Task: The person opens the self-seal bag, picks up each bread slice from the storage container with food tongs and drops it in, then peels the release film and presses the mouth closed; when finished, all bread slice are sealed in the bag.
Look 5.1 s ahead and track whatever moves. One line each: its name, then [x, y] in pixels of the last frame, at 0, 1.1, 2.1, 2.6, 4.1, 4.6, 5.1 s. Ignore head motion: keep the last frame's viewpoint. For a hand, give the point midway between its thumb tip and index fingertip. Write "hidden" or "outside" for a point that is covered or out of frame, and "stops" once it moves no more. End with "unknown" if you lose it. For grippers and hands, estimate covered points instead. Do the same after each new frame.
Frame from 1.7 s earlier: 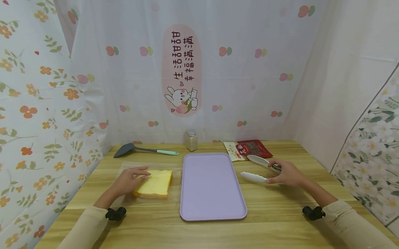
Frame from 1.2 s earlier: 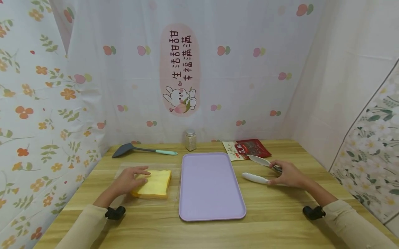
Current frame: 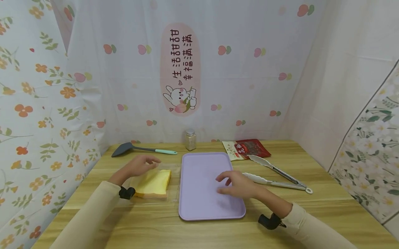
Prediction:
clear self-seal bag with bread slices: [152, 184] [152, 184] [154, 183] [153, 183] [161, 184] [153, 195] [144, 204]
left hand: [161, 164] [169, 164] [174, 167] [172, 165] [156, 155] [161, 166] [161, 179]
right hand: [219, 187] [175, 208] [172, 212] [166, 212] [191, 181] [179, 204] [168, 223]

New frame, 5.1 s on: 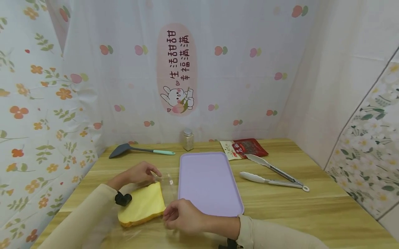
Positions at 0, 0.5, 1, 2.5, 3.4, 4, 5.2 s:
left hand: [160, 179] [166, 175] [169, 176] stops
right hand: [166, 224] [170, 212] [175, 179] [171, 177] [172, 176] stops

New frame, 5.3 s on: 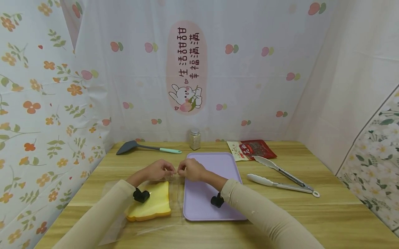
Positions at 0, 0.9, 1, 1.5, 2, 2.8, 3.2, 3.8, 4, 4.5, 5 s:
thin clear release film strip: hidden hidden hidden [182, 194] [185, 202] [188, 206] [193, 213] [205, 220] [220, 231] [271, 216] [266, 213]
right hand: [181, 173] [181, 173] [181, 174] [184, 179] [189, 190] [205, 207] [218, 217] [238, 225] [248, 220] [278, 197] [268, 187]

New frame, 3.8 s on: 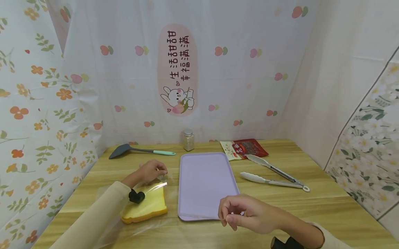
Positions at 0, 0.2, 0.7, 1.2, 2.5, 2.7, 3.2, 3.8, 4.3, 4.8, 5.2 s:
clear self-seal bag with bread slices: [145, 203] [146, 204] [146, 203] [146, 203] [145, 202] [145, 202] [144, 203] [147, 202] [171, 190] [196, 174] [207, 168]
thin clear release film strip: [198, 218] [213, 228] [262, 210] [259, 209] stops
left hand: [168, 173] [168, 173] [168, 173] [169, 174] [160, 179] [161, 180] [160, 181] [157, 176] [158, 166] [169, 149] [179, 135]
right hand: [230, 221] [240, 216] [268, 193] [260, 184] [214, 194] [197, 206] [171, 222] [173, 215] [199, 194] [231, 159] [244, 139]

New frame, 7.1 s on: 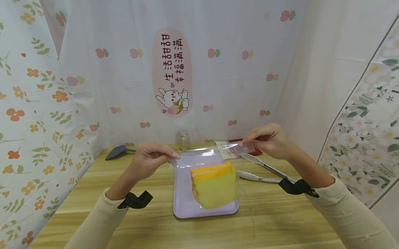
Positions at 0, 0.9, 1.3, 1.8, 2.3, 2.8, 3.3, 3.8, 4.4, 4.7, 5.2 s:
clear self-seal bag with bread slices: [213, 185] [213, 179] [212, 179] [210, 176] [211, 176] [212, 175] [211, 172] [203, 165] [193, 179] [198, 175] [196, 176]
left hand: [175, 158] [177, 154] [178, 153] [175, 154] [174, 157] [175, 154] [178, 149] [187, 127] [196, 136] stops
right hand: [248, 144] [252, 141] [246, 146] [242, 146] [239, 145] [240, 143] [242, 144] [236, 141] [202, 148] [201, 152] [210, 154]

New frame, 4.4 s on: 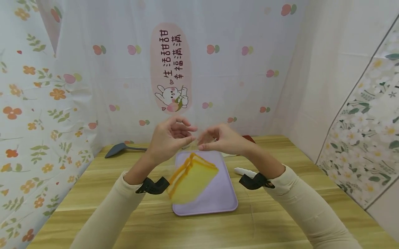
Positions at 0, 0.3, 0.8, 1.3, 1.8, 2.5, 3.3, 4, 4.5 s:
clear self-seal bag with bread slices: [192, 178] [197, 173] [195, 175] [192, 179] [187, 177] [188, 171] [176, 169] [162, 181] [146, 192]
left hand: [195, 134] [196, 136] [193, 135] [188, 137] [180, 136] [165, 145] [145, 154] [130, 158] [120, 165]
right hand: [201, 146] [200, 150] [209, 152] [220, 162] [234, 168] [234, 151] [209, 144] [193, 150] [177, 161]

